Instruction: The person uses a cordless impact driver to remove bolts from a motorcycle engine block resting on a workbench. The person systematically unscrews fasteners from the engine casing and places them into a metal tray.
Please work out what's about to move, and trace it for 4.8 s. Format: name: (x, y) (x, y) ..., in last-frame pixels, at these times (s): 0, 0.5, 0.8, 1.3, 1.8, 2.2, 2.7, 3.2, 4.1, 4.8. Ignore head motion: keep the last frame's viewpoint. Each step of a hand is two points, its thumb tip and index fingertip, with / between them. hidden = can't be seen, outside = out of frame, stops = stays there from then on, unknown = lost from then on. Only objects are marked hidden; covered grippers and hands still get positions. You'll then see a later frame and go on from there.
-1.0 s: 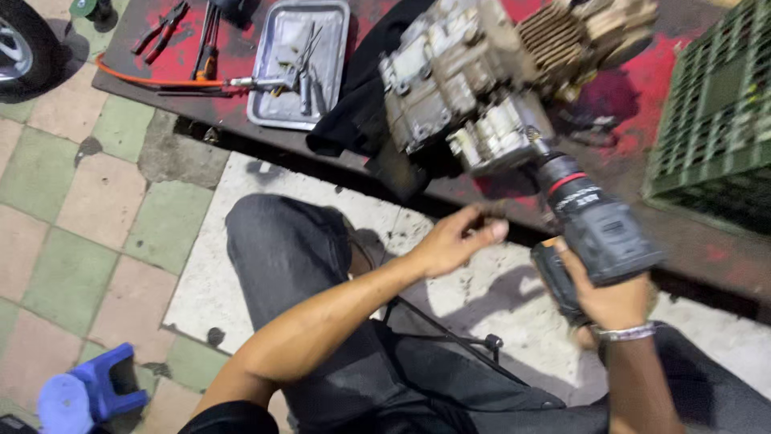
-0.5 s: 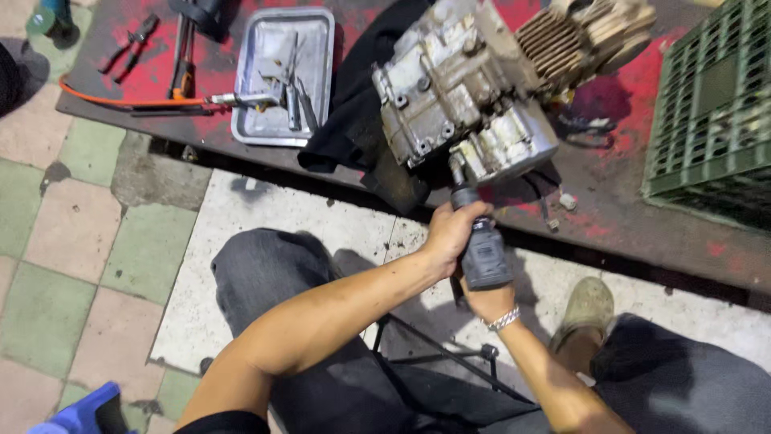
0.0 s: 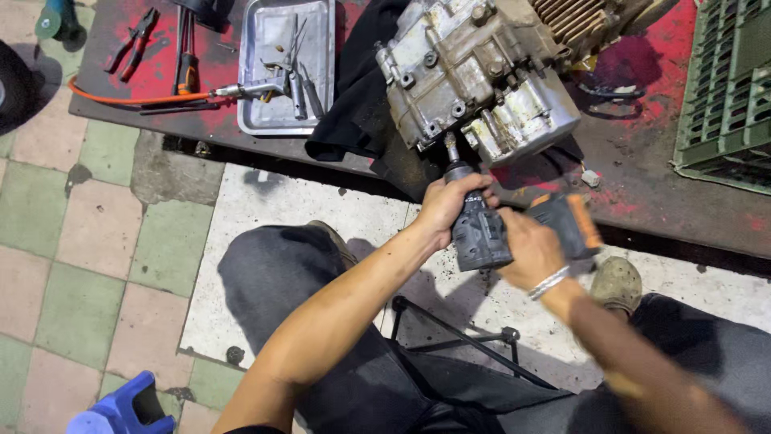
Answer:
gray cordless driver with red ring and orange-labeled battery: (484, 231) (495, 229) (495, 224) (494, 216) (498, 225) (496, 221) (482, 227) (478, 232) (475, 233) (455, 238)
left hand: (482, 178)/(484, 181) (491, 183)/(481, 182) (492, 179)/(484, 181) (512, 214)/(489, 212) (512, 208)/(492, 216) (513, 200)/(498, 207) (498, 207)/(483, 213) (491, 212)/(476, 215) (489, 212)/(474, 212) (468, 214)/(458, 218)
right hand: (492, 247)/(499, 216) (519, 220)/(515, 212) (522, 218)/(517, 210) (519, 227)/(516, 213) (518, 237)/(519, 197) (506, 239)/(523, 189) (490, 247)/(503, 203) (486, 252)/(497, 210) (485, 250)/(497, 212) (470, 257)/(477, 219)

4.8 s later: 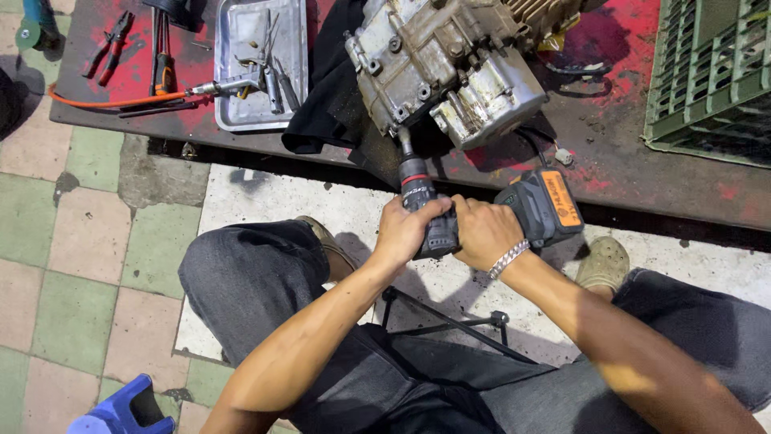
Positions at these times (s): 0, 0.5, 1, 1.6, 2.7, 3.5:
gray cordless driver with red ring and orange-labeled battery: (438, 225) (438, 231) (437, 231) (435, 226) (654, 263) (652, 333)
left hand: (446, 200)/(439, 205) (441, 208)/(431, 215) (441, 205)/(428, 212) (440, 200)/(427, 206) (513, 238)/(518, 221) (477, 297)/(519, 300)
right hand: (456, 243)/(460, 205) (454, 248)/(458, 200) (452, 244)/(455, 203) (452, 238)/(454, 204) (593, 290)/(594, 268) (594, 379)/(579, 342)

